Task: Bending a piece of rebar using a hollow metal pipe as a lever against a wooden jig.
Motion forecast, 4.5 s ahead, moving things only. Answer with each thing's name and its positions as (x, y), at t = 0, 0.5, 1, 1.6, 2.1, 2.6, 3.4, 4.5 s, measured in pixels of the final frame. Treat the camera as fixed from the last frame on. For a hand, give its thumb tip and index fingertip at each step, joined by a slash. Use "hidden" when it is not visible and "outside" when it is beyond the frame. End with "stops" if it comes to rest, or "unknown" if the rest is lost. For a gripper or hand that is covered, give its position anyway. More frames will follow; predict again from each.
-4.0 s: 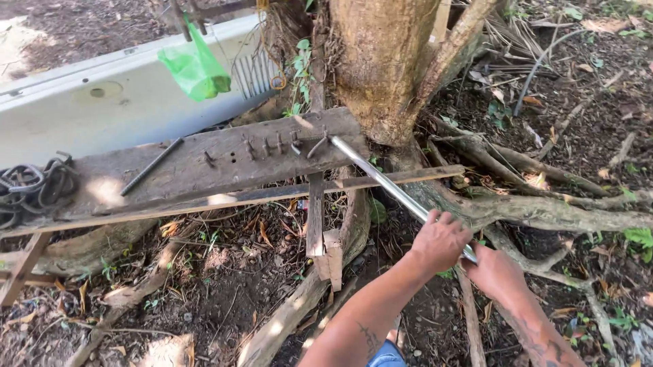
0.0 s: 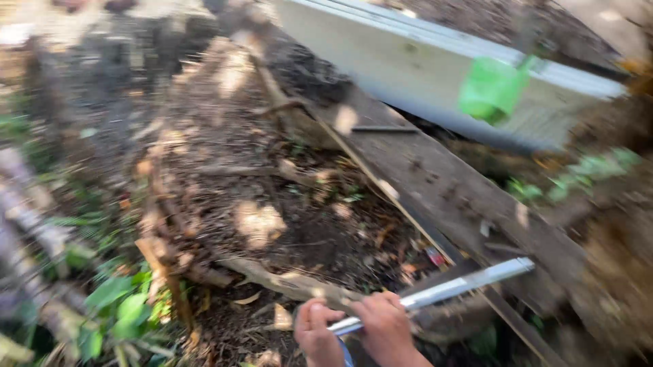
shiny metal pipe: (431, 296) hidden hidden (409, 272) (438, 274) (413, 270) (403, 266) (452, 278)

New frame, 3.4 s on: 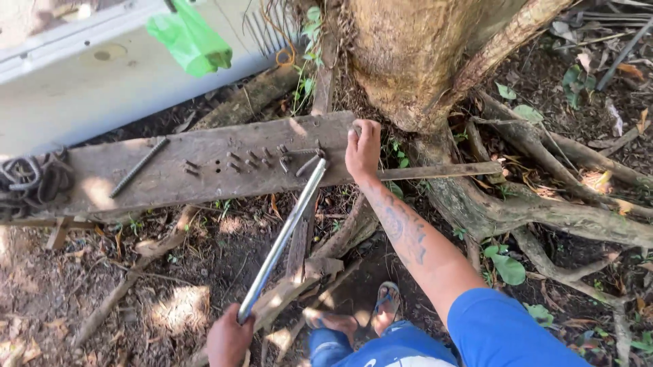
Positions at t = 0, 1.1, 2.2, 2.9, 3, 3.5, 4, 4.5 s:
shiny metal pipe: (279, 248) (298, 231) (280, 246) (169, 245) (172, 241) (257, 256) (271, 250) (275, 248)
left hand: (252, 314)/(242, 319) (281, 297)/(277, 285) (277, 307)/(274, 308) (182, 295)/(194, 308) (184, 288)/(197, 300) (257, 316)/(257, 317) (263, 304)/(257, 305) (261, 302)/(255, 305)

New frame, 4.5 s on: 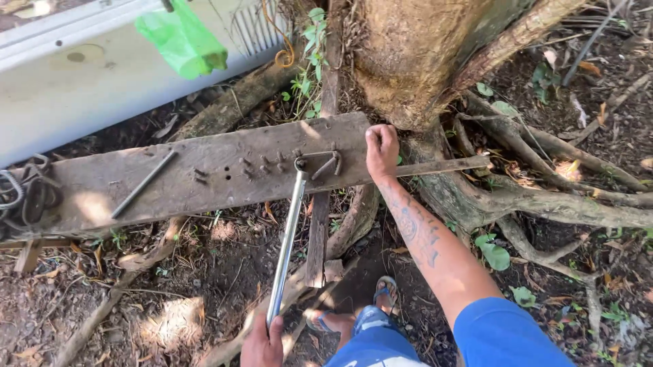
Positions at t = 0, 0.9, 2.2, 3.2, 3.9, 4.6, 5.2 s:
shiny metal pipe: (286, 255) (287, 272) (302, 257) (292, 246) (309, 253) (337, 258) (344, 254)
left hand: (277, 312)/(269, 315) (275, 338)/(295, 328) (309, 317)/(301, 308) (292, 298)/(282, 300) (319, 313)/(325, 308) (368, 289)/(368, 293) (376, 274)/(366, 277)
right hand: (371, 128)/(374, 132) (369, 128)/(373, 134) (369, 131)/(372, 138) (363, 133)/(366, 139) (366, 137)/(369, 144) (357, 140)/(359, 143) (355, 144)/(356, 147)

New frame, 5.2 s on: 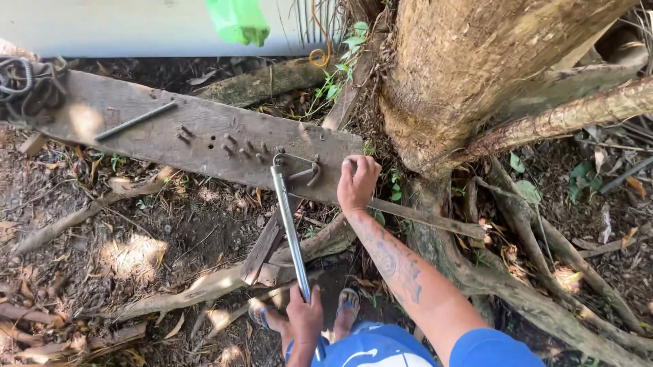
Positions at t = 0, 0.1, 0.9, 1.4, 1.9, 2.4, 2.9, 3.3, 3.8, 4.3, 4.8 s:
shiny metal pipe: (296, 255) (295, 243) (297, 251) (297, 262) (283, 275) (301, 254) (286, 272) (276, 252) (243, 252) (242, 238) (265, 238)
left hand: (316, 287)/(305, 285) (315, 278)/(304, 281) (319, 278)/(313, 285) (319, 292)/(314, 302) (278, 333)/(265, 338) (309, 293)/(299, 294) (286, 336)/(270, 323) (259, 314)/(242, 295) (221, 283)/(208, 275) (228, 256)/(217, 247) (232, 273)/(230, 269)
right hand: (345, 158)/(347, 160) (345, 159)/(346, 163) (345, 160)/(346, 165) (347, 161)/(346, 167) (347, 161)/(346, 165) (350, 160)/(348, 165) (348, 161)/(347, 168) (351, 162)/(348, 168) (350, 161)/(350, 168) (355, 159)/(354, 166) (363, 159)/(362, 164)

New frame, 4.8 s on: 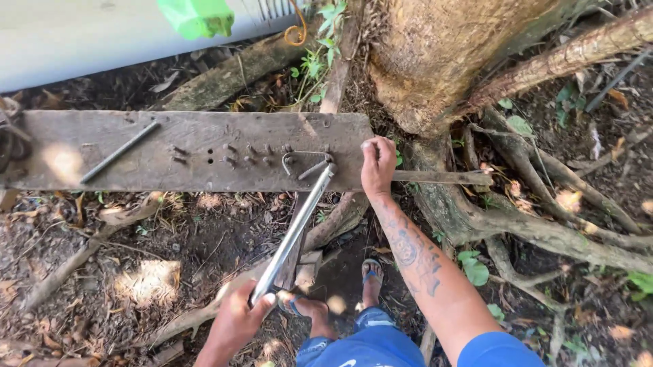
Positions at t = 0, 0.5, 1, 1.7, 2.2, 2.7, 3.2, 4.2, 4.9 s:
shiny metal pipe: (287, 246) (287, 231) (277, 238) (284, 240) (310, 237) (322, 227) (320, 240) (346, 259) (348, 247)
left hand: (266, 290)/(261, 285) (261, 273)/(254, 271) (256, 291)/(254, 263) (271, 286)/(258, 271) (308, 290)/(300, 287) (322, 280)/(311, 260) (324, 289)/(315, 286) (362, 284)/(356, 285) (363, 266)/(359, 272)
right hand: (366, 140)/(366, 145) (367, 139)/(368, 145) (369, 137)/(370, 143) (363, 139)/(362, 145) (364, 140)/(364, 146) (354, 157)/(352, 152) (357, 151)/(350, 147) (420, 240)/(416, 245) (391, 223)/(388, 220)

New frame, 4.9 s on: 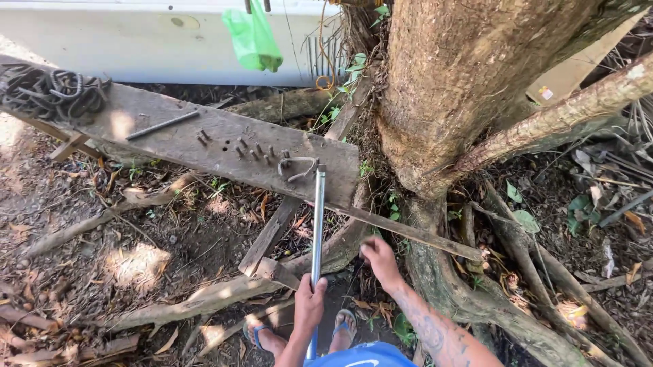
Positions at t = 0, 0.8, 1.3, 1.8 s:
shiny metal pipe: (316, 257) (281, 307) (253, 242) (238, 218)
bent rebar piece: (297, 160) (282, 158) (323, 204) (364, 277)
left hand: (323, 279)/(319, 285) (276, 356)/(267, 343) (252, 296)/(247, 293) (236, 266)/(229, 276)
right hand: (363, 248)/(361, 246) (292, 159)/(294, 158) (339, 210)/(337, 209) (373, 289)/(373, 287)

